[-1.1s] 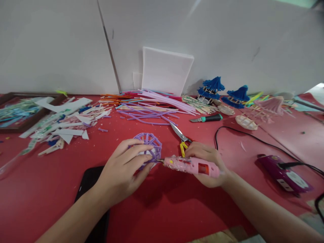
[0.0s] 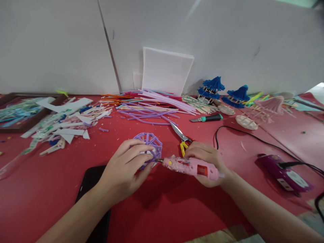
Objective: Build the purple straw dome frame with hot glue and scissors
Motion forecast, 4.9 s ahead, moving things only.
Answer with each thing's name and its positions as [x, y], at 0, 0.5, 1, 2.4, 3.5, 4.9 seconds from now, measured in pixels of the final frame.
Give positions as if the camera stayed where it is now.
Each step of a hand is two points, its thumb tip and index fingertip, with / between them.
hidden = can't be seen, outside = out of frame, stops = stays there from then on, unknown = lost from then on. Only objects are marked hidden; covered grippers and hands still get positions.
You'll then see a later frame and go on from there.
purple straw dome frame: [148, 149] [148, 149] [148, 151] [147, 153] stops
pink hot glue gun: [191, 167] [193, 164] [195, 163] [195, 163] [194, 152] [215, 144]
left hand: [151, 161]/[154, 160] [151, 161]/[154, 160] [148, 164]/[152, 163] [145, 167]/[149, 167] [144, 168]/[149, 168] [151, 168]/[156, 164]
right hand: [192, 167]/[188, 164] [194, 163]/[192, 162] [195, 164]/[194, 162] [196, 164]/[198, 164] [197, 152]/[199, 154] [168, 161]/[165, 163]

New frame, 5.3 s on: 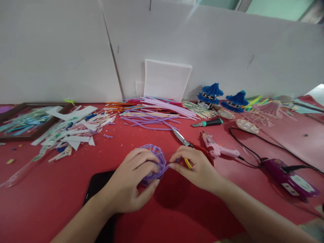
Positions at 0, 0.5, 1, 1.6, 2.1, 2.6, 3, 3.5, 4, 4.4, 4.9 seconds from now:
purple straw dome frame: [152, 164] [153, 169] [153, 169] [152, 166] [153, 166] [153, 166] [152, 166] [153, 166] [156, 171] [157, 173] [152, 186]
left hand: [154, 178]/[160, 174] [153, 196]/[161, 184] [155, 186]/[164, 172] [157, 180]/[161, 176] [156, 179]/[162, 177] [156, 178]/[162, 175] [155, 177]/[161, 176] [154, 179]/[160, 180] [155, 185]/[161, 187] [154, 189]/[161, 191] [144, 170]/[144, 174]
right hand: [170, 164]/[170, 166] [169, 169]/[165, 165] [168, 173]/[165, 174] [164, 177]/[163, 179] [166, 178]/[164, 181] [164, 176]/[159, 177] [165, 178]/[160, 178] [170, 162]/[167, 161] [173, 164]/[166, 165] [173, 163]/[166, 166] [180, 161]/[173, 154]

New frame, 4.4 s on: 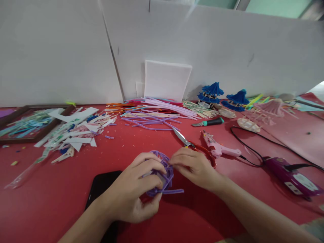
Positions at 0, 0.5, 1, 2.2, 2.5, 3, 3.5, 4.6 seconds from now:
purple straw dome frame: [158, 173] [154, 187] [158, 182] [166, 189] [166, 188] [163, 175] [158, 168] [158, 169]
left hand: [156, 189]/[163, 191] [146, 170]/[146, 174] [145, 169]/[145, 174] [157, 188]/[154, 188] [155, 184]/[152, 185] [157, 184]/[158, 183] [154, 183]/[160, 183] [155, 181]/[161, 183]
right hand: [174, 163]/[168, 166] [181, 161]/[174, 154] [176, 169]/[171, 165] [182, 174]/[174, 177] [184, 167]/[181, 171] [183, 160]/[181, 160] [182, 151]/[178, 154] [175, 160]/[172, 158]

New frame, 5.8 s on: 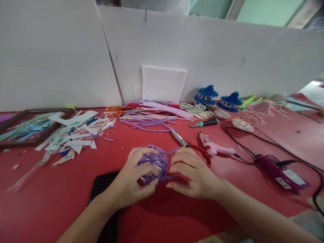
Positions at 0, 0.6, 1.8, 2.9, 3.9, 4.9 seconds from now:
purple straw dome frame: [153, 165] [153, 164] [154, 159] [157, 158] [159, 157] [156, 159]
left hand: [153, 176]/[158, 176] [152, 176]/[158, 176] [151, 170]/[155, 170] [152, 166]/[157, 166] [151, 166]/[158, 169] [148, 169]/[158, 168]
right hand: [168, 182]/[169, 173] [168, 169]/[167, 172] [167, 164]/[162, 164] [171, 166]/[164, 166] [169, 165]/[168, 170] [174, 158]/[167, 163]

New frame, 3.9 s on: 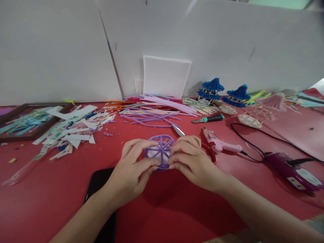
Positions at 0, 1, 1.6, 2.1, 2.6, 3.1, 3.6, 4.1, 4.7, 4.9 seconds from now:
purple straw dome frame: [160, 153] [156, 155] [154, 155] stops
pink hot glue gun: [219, 144] [219, 144] [219, 144] [219, 144] [216, 141] [222, 128] [205, 170] stops
left hand: [151, 162]/[159, 165] [147, 165]/[158, 164] [155, 166]/[161, 161] [155, 163]/[159, 162] [152, 165]/[160, 159] [152, 166]/[159, 160] [159, 171]/[147, 137] [155, 168]/[147, 139] stops
right hand: [170, 161]/[170, 167] [176, 154]/[169, 159] [168, 166]/[167, 166] [180, 159]/[189, 170] [225, 146]/[216, 138] [220, 135]/[220, 138] [200, 170]/[192, 163] [203, 173]/[194, 166] [202, 172]/[197, 166] [203, 170]/[198, 166]

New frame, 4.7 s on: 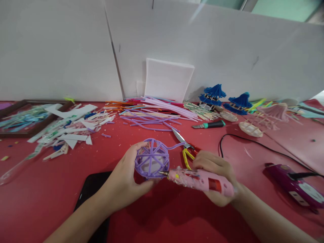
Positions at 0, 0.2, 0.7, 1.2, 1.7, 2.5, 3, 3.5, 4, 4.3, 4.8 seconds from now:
pink hot glue gun: [201, 181] [202, 180] [205, 176] [207, 173] [208, 174] [204, 179] [207, 178] [212, 175] [215, 179] [215, 179] [218, 176]
right hand: [201, 183]/[196, 176] [202, 180]/[198, 176] [206, 179]/[200, 173] [207, 174]/[203, 170] [206, 178]/[196, 169] [202, 185]/[191, 175] [204, 183]/[194, 173] [208, 180]/[199, 171] [208, 180]/[201, 173] [209, 177]/[203, 173] [210, 178]/[206, 170]

